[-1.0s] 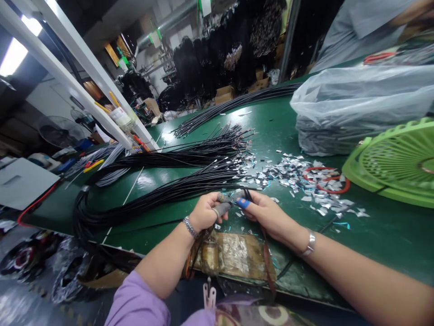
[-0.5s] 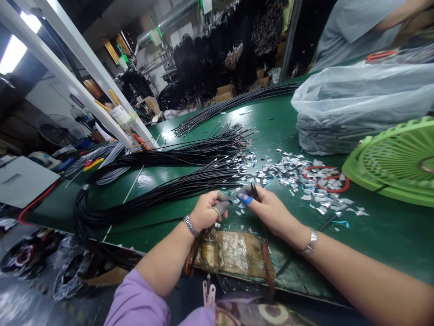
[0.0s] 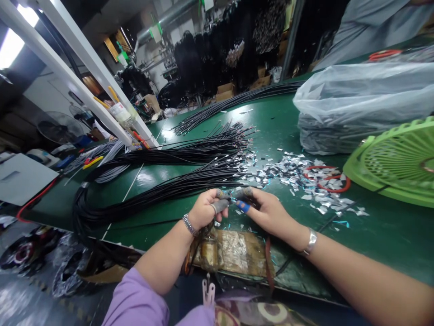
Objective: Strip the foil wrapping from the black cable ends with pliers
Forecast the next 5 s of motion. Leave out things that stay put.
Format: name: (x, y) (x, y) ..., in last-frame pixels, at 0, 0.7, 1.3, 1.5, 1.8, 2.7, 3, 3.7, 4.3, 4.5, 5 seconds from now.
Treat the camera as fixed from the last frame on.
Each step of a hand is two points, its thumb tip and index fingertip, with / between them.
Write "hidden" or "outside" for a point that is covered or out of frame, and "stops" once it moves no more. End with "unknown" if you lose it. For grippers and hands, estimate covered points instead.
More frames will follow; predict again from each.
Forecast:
small pliers with dark jaws: (253, 202) (242, 206) (254, 201) (250, 204) (243, 208) (252, 199) (245, 214) (254, 196) (251, 196) (245, 207) (252, 201)
left hand: (233, 202)/(227, 203) (230, 205)/(229, 204) (232, 208)/(231, 209) (234, 212)/(231, 212) (234, 211)/(228, 211) (232, 202)/(226, 206) (228, 207)/(227, 207) (230, 205)/(227, 208) (233, 204)/(227, 207) (231, 203)/(227, 206) (230, 206)/(227, 209)
right hand: (237, 200)/(237, 203) (242, 206)/(241, 206) (240, 207)/(246, 212) (236, 208)/(240, 214) (244, 207)/(244, 211) (244, 200)/(242, 200) (238, 212)/(241, 215) (241, 198)/(243, 201) (232, 201)/(239, 206) (230, 209)/(238, 211) (239, 199)/(244, 205)

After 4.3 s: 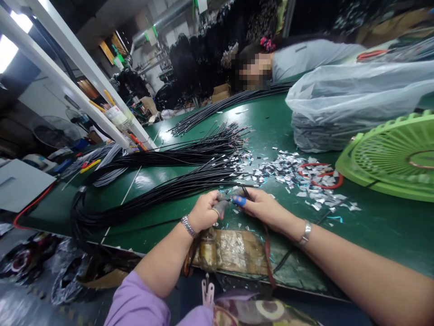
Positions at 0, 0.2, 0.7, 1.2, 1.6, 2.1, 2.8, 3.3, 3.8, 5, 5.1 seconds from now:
small pliers with dark jaws: (247, 196) (242, 206) (248, 200) (245, 206) (250, 202) (264, 188) (250, 202) (250, 193) (245, 196) stops
left hand: (230, 204)/(225, 207) (228, 203)/(224, 205) (227, 205)/(225, 208) (230, 209)/(224, 211) (239, 215)/(228, 216) (222, 197)/(218, 202) (234, 207)/(226, 208) (230, 198)/(222, 203) (233, 200)/(224, 205) (233, 206)/(226, 207) (232, 205)/(225, 206)
right hand: (229, 200)/(236, 205) (227, 208)/(235, 210) (236, 199)/(241, 204) (234, 207)/(243, 214) (233, 214)/(241, 216) (245, 186)/(255, 198) (233, 203)/(237, 207) (234, 193)/(234, 196) (229, 196)/(231, 202) stops

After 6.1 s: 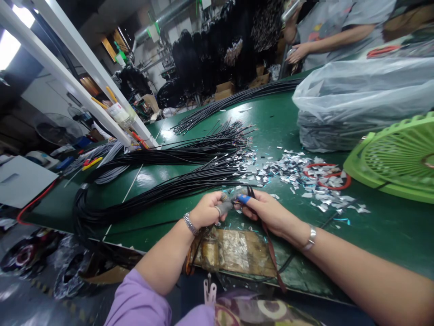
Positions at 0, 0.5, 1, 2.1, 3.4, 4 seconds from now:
small pliers with dark jaws: (251, 195) (247, 204) (257, 194) (255, 194) (246, 209) (254, 198)
right hand: (232, 196)/(236, 203) (235, 203)/(232, 201) (234, 198)/(235, 191) (234, 198)/(235, 190) (244, 206)/(230, 196) (237, 196)/(237, 190)

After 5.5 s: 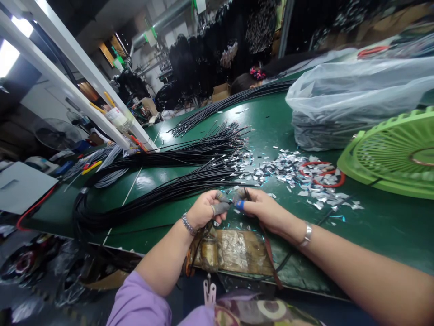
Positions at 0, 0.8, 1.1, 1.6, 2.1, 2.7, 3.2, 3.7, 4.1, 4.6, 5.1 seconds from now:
small pliers with dark jaws: (247, 197) (244, 208) (252, 209) (242, 313) (226, 310) outside outside (228, 316) (223, 298) (223, 301) (232, 316)
black cable with foil-wrapped end: (164, 226) (162, 223) (143, 241) outside outside outside outside outside outside outside outside
left hand: (234, 205)/(224, 203) (235, 226)/(226, 222) (226, 236)/(222, 235) outside outside outside outside outside outside outside outside
right hand: (233, 203)/(238, 205) (233, 222)/(237, 220) (235, 220)/(234, 220) outside (207, 293)/(220, 309) outside outside outside (205, 297)/(222, 308) (205, 296)/(223, 308) (212, 294)/(226, 313)

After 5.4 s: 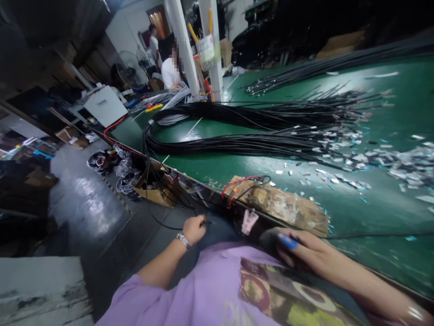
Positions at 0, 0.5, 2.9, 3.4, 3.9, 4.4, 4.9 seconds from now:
small pliers with dark jaws: (288, 239) (339, 174) hidden hidden hidden (314, 181) (312, 177)
black cable with foil-wrapped end: (163, 225) (170, 175) (219, 154) (230, 154) stops
small bunch of black cables: hidden hidden hidden hidden hidden (211, 145) (228, 117)
left hand: (204, 227)/(207, 228) (200, 194)/(204, 195) (208, 158)/(209, 151) (216, 155)/(211, 150) (202, 154)/(196, 147) (203, 148)/(202, 145) (246, 117)/(245, 115)
right hand: (280, 232)/(288, 256) (302, 172)/(301, 179) unknown

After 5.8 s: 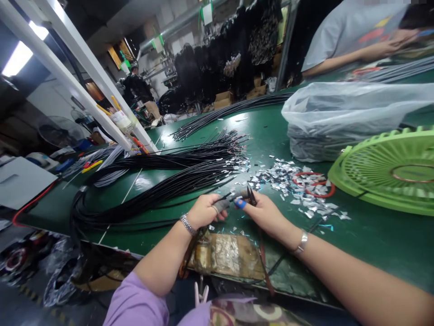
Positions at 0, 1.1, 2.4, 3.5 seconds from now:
small pliers with dark jaws: (251, 197) (239, 207) (232, 203) (250, 200)
left hand: (234, 201)/(226, 209) (213, 207)/(218, 204) (220, 205)/(221, 205) (231, 207)/(223, 212)
right hand: (232, 199)/(234, 202) (232, 204)/(238, 216) (234, 202)/(243, 219) (234, 205)/(236, 202)

